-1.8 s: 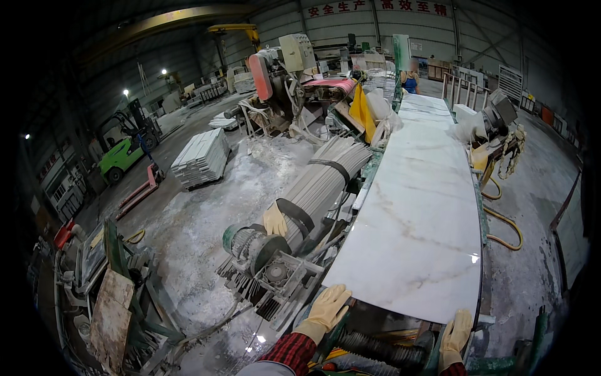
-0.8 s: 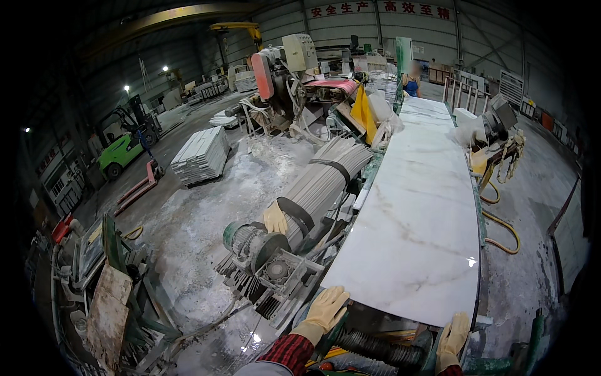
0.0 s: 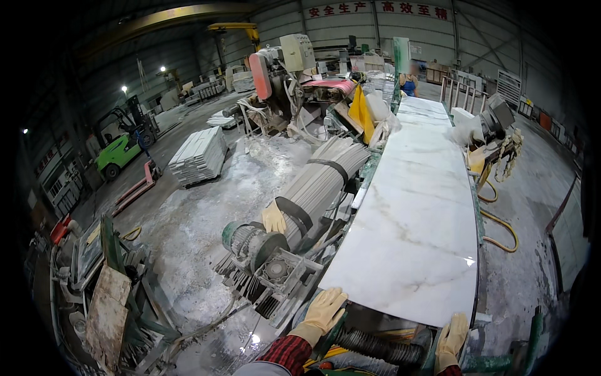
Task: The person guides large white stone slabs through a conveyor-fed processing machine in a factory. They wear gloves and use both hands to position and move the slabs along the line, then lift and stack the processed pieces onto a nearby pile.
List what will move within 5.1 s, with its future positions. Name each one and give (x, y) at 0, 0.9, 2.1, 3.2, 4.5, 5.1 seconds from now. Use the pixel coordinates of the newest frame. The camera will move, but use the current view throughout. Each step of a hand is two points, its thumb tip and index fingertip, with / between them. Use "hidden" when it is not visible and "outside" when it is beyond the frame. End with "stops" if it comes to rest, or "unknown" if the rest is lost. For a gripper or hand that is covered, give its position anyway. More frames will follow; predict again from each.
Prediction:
white veined marble slab: (405, 273) (404, 274) (404, 277) (402, 279) (405, 284) (402, 286)
left hand: (343, 308)/(346, 294) (342, 311)/(344, 298) (340, 315)/(342, 302) (338, 319)/(339, 306) (335, 326)/(337, 311) (327, 330)/(329, 316)
right hand: (449, 327)/(458, 316) (448, 330)/(456, 319) (449, 333)/(456, 323) (449, 338)/(455, 327) (445, 346)/(452, 335) (433, 352)/(442, 341)

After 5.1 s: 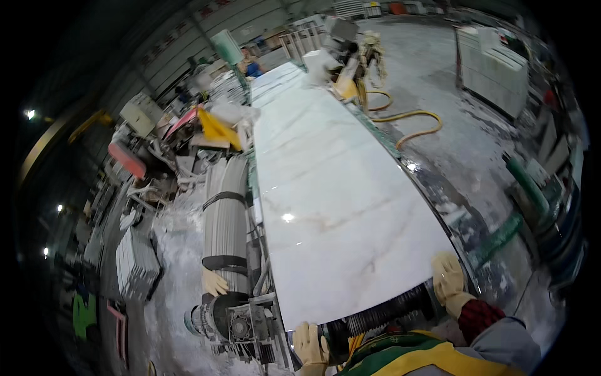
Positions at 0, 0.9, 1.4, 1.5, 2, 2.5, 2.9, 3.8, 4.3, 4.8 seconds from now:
white veined marble slab: (352, 254) (347, 261) (353, 256) (355, 257) (350, 260) (356, 266) (380, 312) (384, 322) (470, 275) (547, 269)
left hand: (325, 337)/(315, 327) (306, 313)/(290, 300) (310, 311)/(294, 298) (311, 310)/(296, 297) (316, 315)/(301, 303) (316, 326)/(303, 314) (323, 345)/(312, 331) (360, 316)/(349, 305) (390, 299)/(383, 291) (507, 266)/(502, 272)
right hand: (434, 275)/(434, 260) (410, 231)/(409, 212) (414, 224)/(411, 205) (424, 238)/(422, 218) (405, 309)/(404, 300) (389, 278)/(387, 276) (412, 325)/(404, 322) (406, 345)/(396, 345) (462, 317)/(458, 310) (555, 298)/(565, 279)

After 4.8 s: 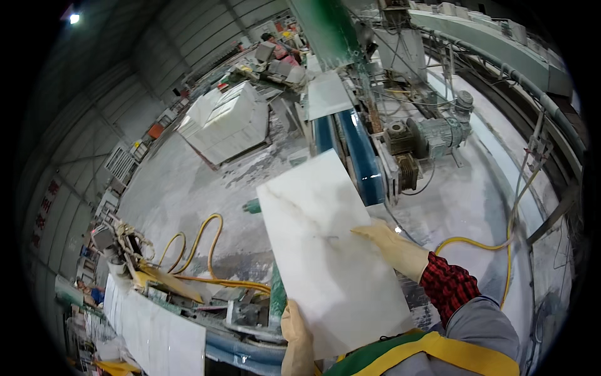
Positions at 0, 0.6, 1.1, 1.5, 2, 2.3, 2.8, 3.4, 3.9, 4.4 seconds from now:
white veined marble slab: (329, 252) (347, 196) (347, 176) (344, 156) (343, 154) (345, 153) (344, 150) (344, 150) (342, 139) (336, 134)
left hand: (288, 301)/(299, 301) (311, 221)/(316, 229) (319, 217)/(322, 227) (322, 206)/(326, 215) (325, 206)/(335, 210) (328, 204)/(336, 211) (329, 200)/(336, 209) (327, 192)/(336, 206) (331, 189)/(338, 199) (292, 232)/(303, 239)
right hand: (369, 248)/(354, 231) (376, 186)/(377, 184) (385, 199)/(380, 199) (380, 188)/(380, 196) (375, 195)/(370, 209) (379, 192)/(373, 206) (381, 193)/(374, 201) (378, 192)/(372, 206) (370, 175)/(367, 192) (344, 170)/(342, 170)

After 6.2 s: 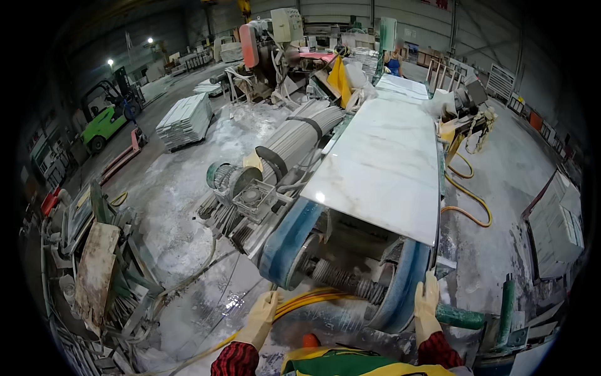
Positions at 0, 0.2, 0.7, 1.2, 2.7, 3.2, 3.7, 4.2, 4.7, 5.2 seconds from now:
left hand: (275, 294)/(278, 297) (271, 287)/(277, 288) (267, 239)/(266, 235) (300, 223)/(294, 203) (311, 223)/(311, 206) (309, 226)/(308, 209) stops
right hand: (421, 285)/(429, 272) (406, 274)/(413, 262) (408, 240)/(416, 230) (411, 238)/(415, 234) (416, 246)/(422, 237) (415, 247)/(421, 236) (416, 247)/(421, 237) stops

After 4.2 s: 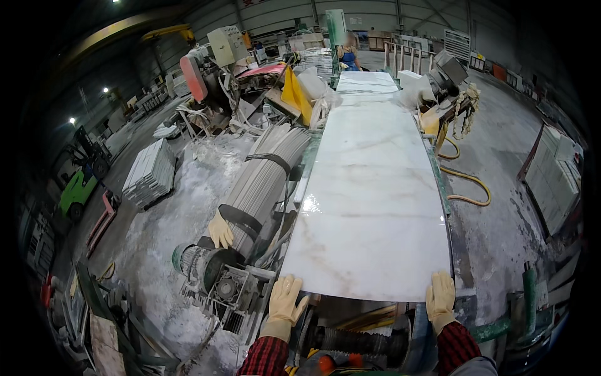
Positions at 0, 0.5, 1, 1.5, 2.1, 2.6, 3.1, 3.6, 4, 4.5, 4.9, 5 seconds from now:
white veined marble slab: (368, 255) (368, 257) (370, 258) (369, 260) (368, 250) (366, 250) (365, 251) (364, 253) (362, 257) (361, 256) (357, 263) (357, 262)
left hand: (306, 297)/(299, 280) (306, 299)/(299, 281) (306, 300)/(298, 283) (305, 302)/(298, 284) (306, 303)/(300, 286) (307, 304)/(299, 287) (306, 306)/(298, 289) (306, 307)/(298, 291) (306, 310)/(298, 293) (301, 312)/(297, 297) stops
right hand: (431, 288)/(436, 275) (432, 289)/(436, 278) (432, 291)/(436, 279) (432, 293)/(436, 281) (434, 295)/(439, 281) (434, 296)/(439, 281) (434, 297)/(440, 283) (435, 298)/(439, 285) (433, 299)/(438, 285) (437, 301)/(442, 289) (433, 306)/(440, 291) (433, 307)/(440, 292)

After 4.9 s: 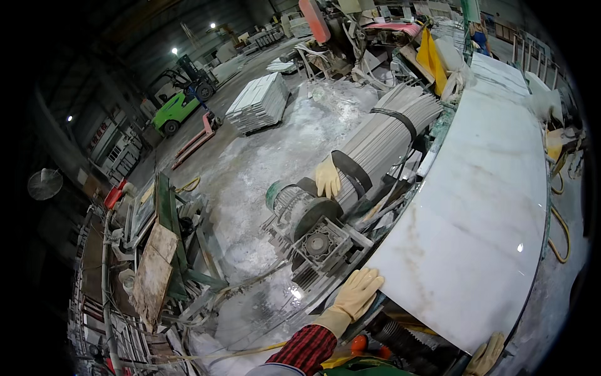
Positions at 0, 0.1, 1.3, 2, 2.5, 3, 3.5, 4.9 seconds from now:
white veined marble slab: (455, 268) (456, 267) (452, 288) (457, 286) (442, 308) (417, 357) outside hidden
left hand: (375, 292)/(383, 279) (374, 293)/(383, 279) (367, 296)/(375, 283) (372, 303)/(380, 286) (370, 309)/(384, 296) (406, 311)/(420, 288) (396, 340)/(399, 323) unknown
right hand: (483, 345)/(496, 333) (482, 346)/(496, 334) (478, 350)/(490, 340) (429, 317)/(427, 312) (423, 331)/(421, 326) (377, 373)/(373, 365) outside/(377, 374) unknown

